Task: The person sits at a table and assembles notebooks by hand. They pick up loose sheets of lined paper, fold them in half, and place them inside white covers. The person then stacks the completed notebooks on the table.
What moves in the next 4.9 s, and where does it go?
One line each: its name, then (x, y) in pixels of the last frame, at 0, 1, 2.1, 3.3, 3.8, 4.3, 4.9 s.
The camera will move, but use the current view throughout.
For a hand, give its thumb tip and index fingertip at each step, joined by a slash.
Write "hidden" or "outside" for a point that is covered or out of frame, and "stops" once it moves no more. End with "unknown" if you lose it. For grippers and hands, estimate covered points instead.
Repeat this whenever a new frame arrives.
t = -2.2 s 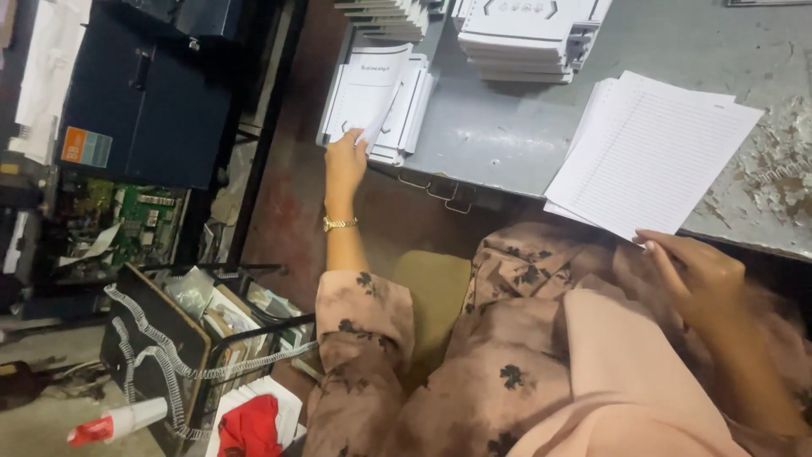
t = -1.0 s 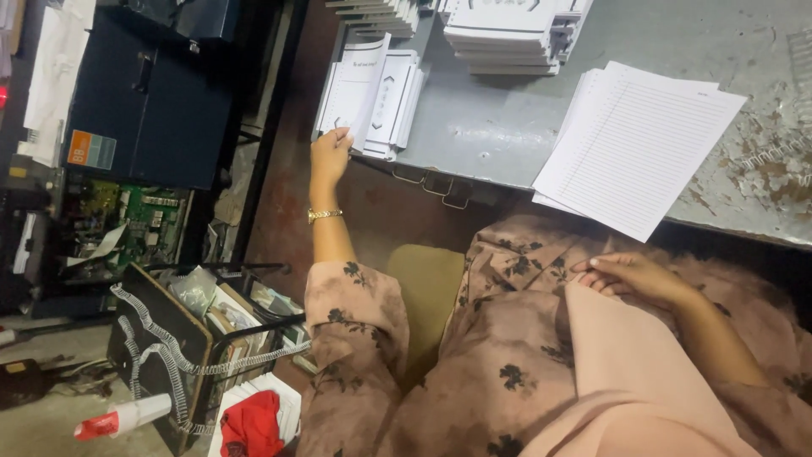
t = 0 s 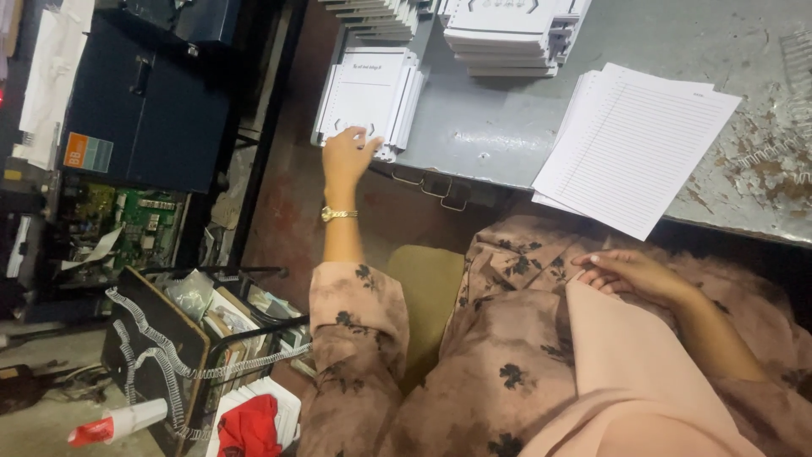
thin batch of lined sheets: (647, 157) (647, 157) (648, 160) (625, 169) (647, 172) (643, 161) (639, 159)
thick stack of lined paper: (629, 151) (629, 151) (629, 151) (594, 161) (604, 170) stops
left hand: (382, 139)/(364, 133) (381, 140)/(370, 132) (615, 147)/(611, 116) (624, 160)/(634, 151) (641, 159)/(645, 132) (640, 154)/(644, 121) (632, 162)/(637, 138)
right hand: (593, 258)/(574, 264) (594, 258)/(574, 263) (662, 216)/(658, 210) (630, 171)/(639, 128) (642, 174)/(664, 137) stops

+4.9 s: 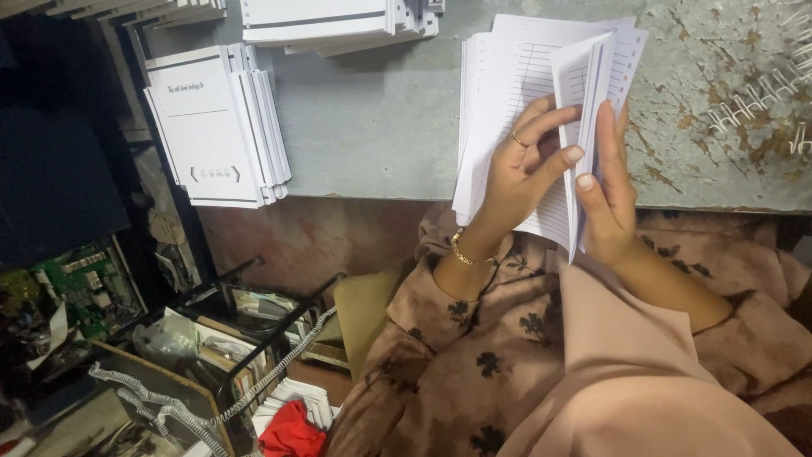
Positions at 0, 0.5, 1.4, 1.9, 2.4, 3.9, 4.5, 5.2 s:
thin batch of lined sheets: (577, 137) (573, 138) (571, 138) (571, 138) (567, 135) (375, 133) stops
thin batch of lined sheets: hidden hidden hidden hidden hidden (558, 160) (576, 149) (572, 146)
thick stack of lined paper: (539, 129) (539, 130) (541, 130) (541, 131) (540, 133) (539, 152) (532, 139) (534, 137)
left hand: (569, 155)/(569, 111) (566, 141)/(578, 101) (571, 149)/(573, 101) (581, 146)/(577, 94) (565, 135)/(568, 96) (530, 124)/(551, 105) (563, 148)/(564, 108) (554, 140)/(570, 115)
right hand: (584, 173)/(610, 106) (583, 172)/(608, 105) (583, 170)/(608, 104) (582, 172)/(605, 106) (594, 168)/(611, 105) (591, 193)/(670, 105) (560, 165)/(597, 89) (571, 170)/(608, 95)

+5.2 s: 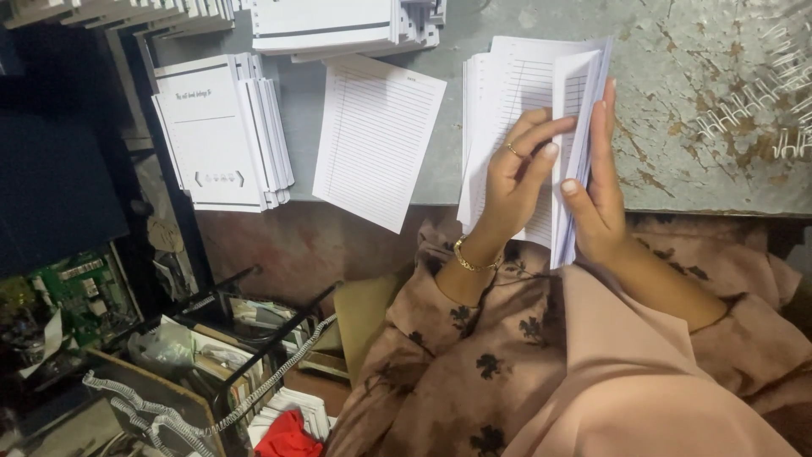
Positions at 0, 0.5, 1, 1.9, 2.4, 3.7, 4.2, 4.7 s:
thin batch of lined sheets: (570, 152) (566, 154) (566, 154) (566, 153) (562, 149) (376, 135) (380, 142) (380, 142)
thin batch of lined sheets: hidden hidden hidden hidden hidden (550, 164) (576, 175) (572, 155)
thick stack of lined paper: (533, 145) (534, 146) (533, 146) (534, 145) (530, 154) (533, 164) (550, 176) (528, 157)
left hand: (552, 147)/(567, 123) (562, 155)/(564, 125) (568, 155)/(566, 124) (569, 154)/(568, 122) (558, 143)/(539, 95) (356, 206)/(383, 196) (525, 140)/(542, 116) (539, 152)/(546, 115)
right hand: (569, 176)/(604, 104) (568, 175)/(602, 106) (569, 177)/(602, 104) (570, 177)/(601, 106) (582, 176)/(609, 97) (585, 183)/(647, 99) (591, 211)/(654, 121) (571, 176)/(586, 106)

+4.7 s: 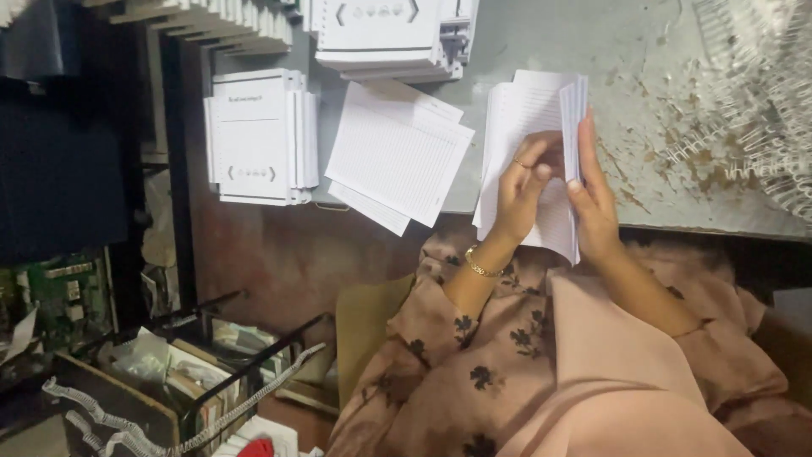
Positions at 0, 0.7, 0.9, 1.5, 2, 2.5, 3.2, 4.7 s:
thick stack of lined paper: (533, 165) (542, 151) (542, 152) (542, 148) (542, 148) (541, 148) (543, 147) (544, 164)
left hand: (541, 164)/(547, 137) (566, 169)/(567, 142) (564, 167)/(568, 144) (569, 166)/(571, 140) (558, 164)/(566, 139) (565, 165)/(565, 139) (571, 163)/(571, 137) (561, 167)/(526, 121)
right hand: (569, 176)/(582, 120) (574, 170)/(597, 117) (573, 171)/(596, 118) (572, 173)/(597, 118) (570, 169)/(594, 113) (569, 168)/(594, 112) (568, 170)/(595, 114) (594, 187)/(625, 105)

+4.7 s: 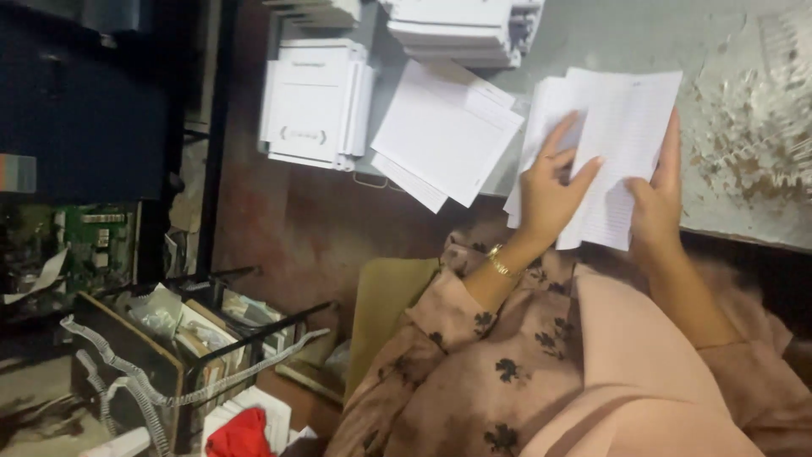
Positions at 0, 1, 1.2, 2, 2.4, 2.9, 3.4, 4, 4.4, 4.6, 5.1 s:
thin batch of lined sheets: (612, 159) (433, 135) (433, 144) stops
thin batch of lined sheets: hidden (586, 172) (586, 174) (610, 164) (611, 158) (603, 156) stops
thick stack of lined paper: (584, 161) (580, 173) (583, 175) (588, 157) (589, 151) stops
left hand: (601, 162)/(574, 115) (477, 162)/(468, 140) (541, 159)/(547, 131) (599, 167)/(600, 141) (602, 163)/(606, 138) (600, 166)/(606, 142) (593, 156)/(609, 140) (600, 161)/(605, 138) (597, 151)/(596, 118) (594, 150)/(609, 139) (604, 154)/(611, 136)
right hand: (629, 188)/(670, 112) (611, 206)/(668, 134) (611, 206)/(663, 140) (599, 174)/(634, 122) stops

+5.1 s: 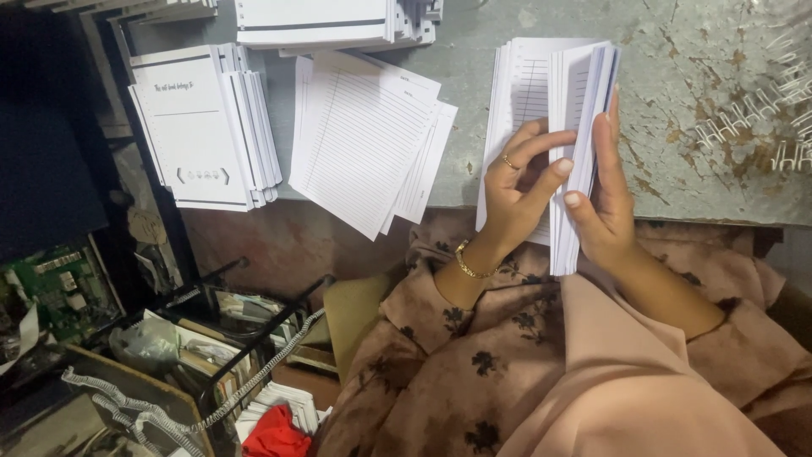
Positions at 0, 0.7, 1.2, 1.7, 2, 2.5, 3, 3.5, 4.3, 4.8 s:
thin batch of lined sheets: (562, 156) (565, 152) (583, 132) (357, 166) (277, 210) (217, 150) (358, 119) (364, 114) (357, 128) (353, 131)
thick stack of lined paper: (548, 150) (550, 149) (539, 160) (547, 164) (545, 189) (539, 217) (537, 209) (534, 209) (534, 203) (557, 197)
left hand: (567, 164)/(573, 133) (562, 154)/(563, 118) (573, 197)/(608, 172) (315, 280)/(277, 254) (241, 322)/(196, 308) (201, 294)/(175, 281) (328, 202)/(346, 213) (333, 195)/(349, 207) (328, 216)/(351, 205) (530, 163)/(547, 140)
right hand: (565, 187)/(605, 109) (574, 182)/(608, 111) (603, 172)/(652, 98) (604, 179)/(661, 91) (603, 207)/(650, 115) (597, 230)/(634, 139) (589, 229)/(643, 143) (585, 231)/(637, 147) (584, 222)/(637, 136) (590, 237)/(656, 146)

